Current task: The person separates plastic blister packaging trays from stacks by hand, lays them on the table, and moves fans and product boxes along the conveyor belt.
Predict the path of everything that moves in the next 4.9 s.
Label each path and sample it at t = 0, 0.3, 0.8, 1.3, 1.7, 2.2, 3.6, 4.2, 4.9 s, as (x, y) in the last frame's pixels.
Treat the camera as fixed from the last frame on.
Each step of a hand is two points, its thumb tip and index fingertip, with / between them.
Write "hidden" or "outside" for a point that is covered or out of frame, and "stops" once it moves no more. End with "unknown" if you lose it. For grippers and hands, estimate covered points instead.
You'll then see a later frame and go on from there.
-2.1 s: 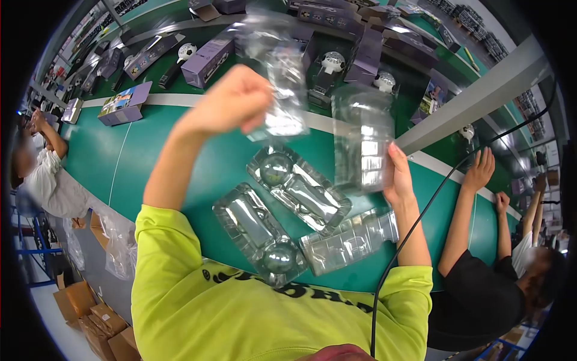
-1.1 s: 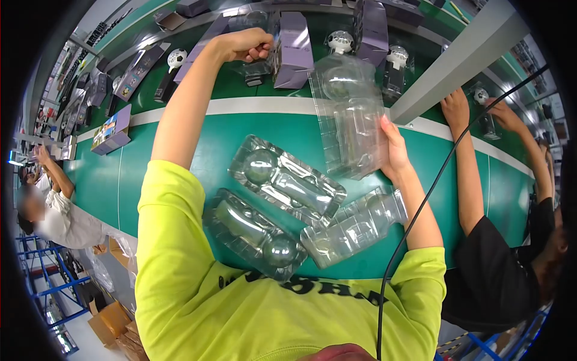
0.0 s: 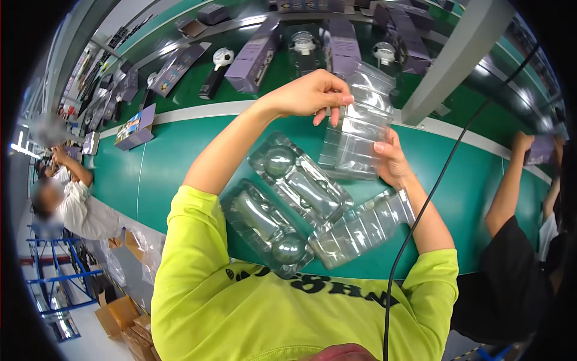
thin stack of clear blister trays: (359, 122) (361, 129) (363, 129) (359, 128) (358, 130) (363, 127) (364, 124) (350, 131) (322, 102)
clear plastic blister tray: hidden hidden hidden hidden (327, 116) (263, 61) (201, 68) hidden hidden
stack of clear blister trays: (267, 227) (267, 227) (267, 227) (267, 227) (267, 227) (267, 227) (267, 227) (267, 227) (239, 229)
left hand: (353, 98)/(344, 114) (351, 124)/(336, 134) (356, 140)/(340, 142) (342, 152)/(334, 154) (314, 133)/(300, 143) (267, 44)/(260, 53) (207, 71)/(203, 62) (230, 75)/(227, 60) (200, 224)/(202, 201)
right hand: (376, 145)/(365, 125) (379, 155)/(365, 120) (377, 152)/(367, 123) (366, 150)/(363, 112) (371, 148)/(367, 107) (372, 138)/(363, 107) (378, 133)/(366, 106) (370, 118)/(343, 111) (328, 110)/(307, 67)

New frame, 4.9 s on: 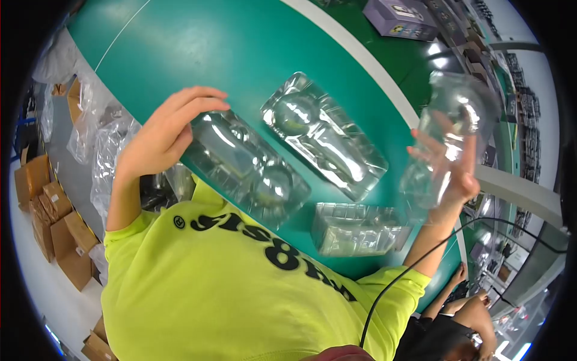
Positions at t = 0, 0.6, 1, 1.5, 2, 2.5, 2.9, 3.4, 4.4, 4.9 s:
stack of clear blister trays: (324, 136) (325, 136) (364, 114) (362, 100) (352, 136) (340, 155) (334, 164) (334, 158) (344, 206) hidden
stack of clear blister trays: (245, 167) (259, 164) (244, 95) (262, 89) (267, 117) (260, 152) (254, 159) (286, 170) (312, 182) (318, 185)
left hand: (198, 136)/(225, 109) (230, 179)/(242, 156) (221, 115)/(224, 90) (231, 16)/(247, 11) (238, 45)/(255, 36) (234, 103)/(248, 80) (231, 112)/(246, 84) (271, 103)/(286, 86) (333, 134)/(350, 114) (307, 131)/(347, 93)
right hand: (457, 174)/(454, 103) (346, 137)/(334, 97) (368, 130)/(375, 108) (384, 107)/(404, 83) (360, 150)/(372, 122) (342, 155)/(344, 143) (339, 169)/(345, 150) (337, 172)/(350, 140) (356, 260)/(373, 226) (332, 260)/(349, 201)

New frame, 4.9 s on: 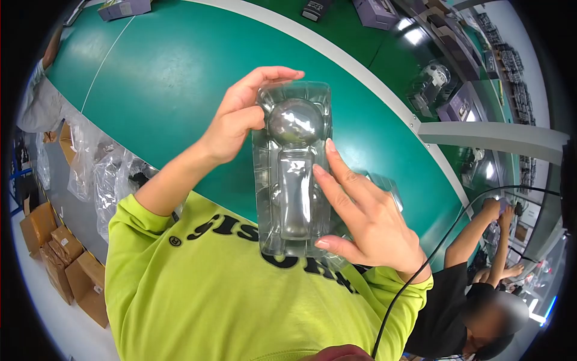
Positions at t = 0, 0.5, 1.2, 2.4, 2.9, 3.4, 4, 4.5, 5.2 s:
stack of clear blister trays: hidden hidden (282, 181) (362, 126) stops
stack of clear blister trays: (293, 170) (245, 164) (233, 158) hidden hidden hidden hidden hidden hidden
clear plastic blister tray: hidden hidden hidden (392, 50) (440, 89) stops
clear plastic blister tray: hidden hidden hidden hidden hidden (341, 4) (383, 24) stops
left hand: (261, 113)/(293, 71) (238, 100)/(274, 81) (216, 163)/(214, 168) (418, 38)/(409, 43) (429, 82)/(399, 82) outside (408, 53)/(381, 64) (380, 105)/(372, 117) outside
right hand: (315, 239)/(320, 173) (310, 230)/(310, 161) (329, 168)/(327, 120) (374, 168)/(381, 131) (381, 165)/(392, 135) (380, 165)/(390, 135) (369, 159)/(376, 126) (376, 157)/(376, 128) (360, 133)/(360, 105)

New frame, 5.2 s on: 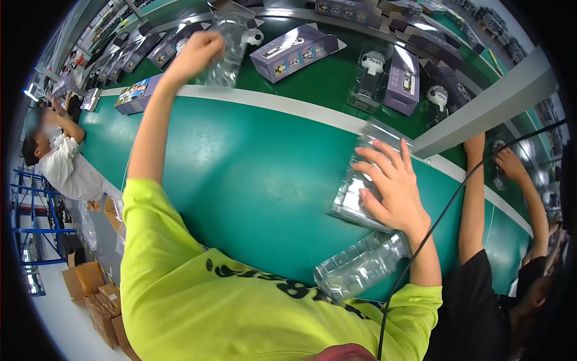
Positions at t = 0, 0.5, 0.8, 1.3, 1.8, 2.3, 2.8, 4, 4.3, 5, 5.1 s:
stack of clear blister trays: hidden hidden hidden hidden (171, 252) (173, 249) (150, 246) (248, 152) (258, 123) (310, 157) (308, 156)
left hand: (219, 46)/(220, 56) (239, 42)/(238, 43) (119, 208)/(119, 204) (177, 253)/(170, 241) (160, 249)/(155, 245) (158, 239)/(153, 232) (144, 253)/(134, 248) (229, 201)/(229, 184) (234, 87)/(226, 59) (294, 151)/(294, 156) (293, 154)/(295, 158)
right hand: (369, 194)/(364, 171) (335, 185)/(328, 158) (316, 179)/(307, 150) (318, 177)/(305, 150) unknown

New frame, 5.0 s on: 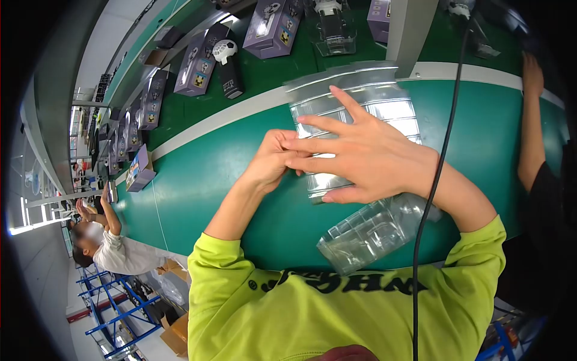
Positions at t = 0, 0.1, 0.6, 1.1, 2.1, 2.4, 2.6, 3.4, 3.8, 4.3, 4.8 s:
clear plastic blister tray: hidden hidden hidden hidden (254, 63) (255, 46) stops
clear plastic blister tray: hidden hidden hidden hidden hidden hidden hidden hidden (131, 134) (142, 134) (142, 131)
left hand: (303, 147)/(305, 151) (303, 149)/(308, 153) (286, 146)/(295, 155) (276, 160)/(279, 161) (255, 45)/(254, 56) (233, 160)/(233, 171) (232, 173)/(229, 182) (186, 191)/(187, 201) (123, 137)/(124, 142) (133, 123)/(134, 124) (174, 182)/(173, 188)
right hand: (327, 189)/(298, 159) (327, 190)/(305, 159) (310, 181)/(299, 164) (281, 183)/(270, 175) (255, 217)/(247, 204) (240, 219)/(230, 207) (223, 215)/(211, 203) (190, 216)/(182, 210) (177, 212)/(169, 207) (173, 212)/(166, 207) (166, 209)/(161, 205)

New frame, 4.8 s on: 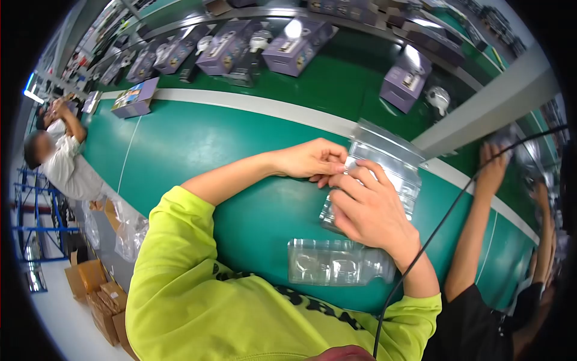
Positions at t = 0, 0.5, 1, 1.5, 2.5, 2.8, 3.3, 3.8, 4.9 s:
clear plastic blister tray: hidden hidden (152, 60) (194, 65) hidden hidden hidden hidden hidden
left hand: (340, 171)/(334, 177) (326, 174)/(317, 177) (158, 69)/(159, 71) (200, 56)/(204, 60) (147, 246)/(137, 238) (144, 237)/(146, 238) (146, 241)/(149, 242) (145, 257)/(143, 252) (144, 246)/(143, 226)
right hand: (337, 204)/(337, 197) (312, 195)/(309, 188) (288, 188)/(285, 182) (264, 181)/(258, 174) (260, 175)/(257, 167) (264, 170)/(264, 160) (267, 172)/(266, 162) (268, 171)/(267, 160) (248, 184)/(243, 177)

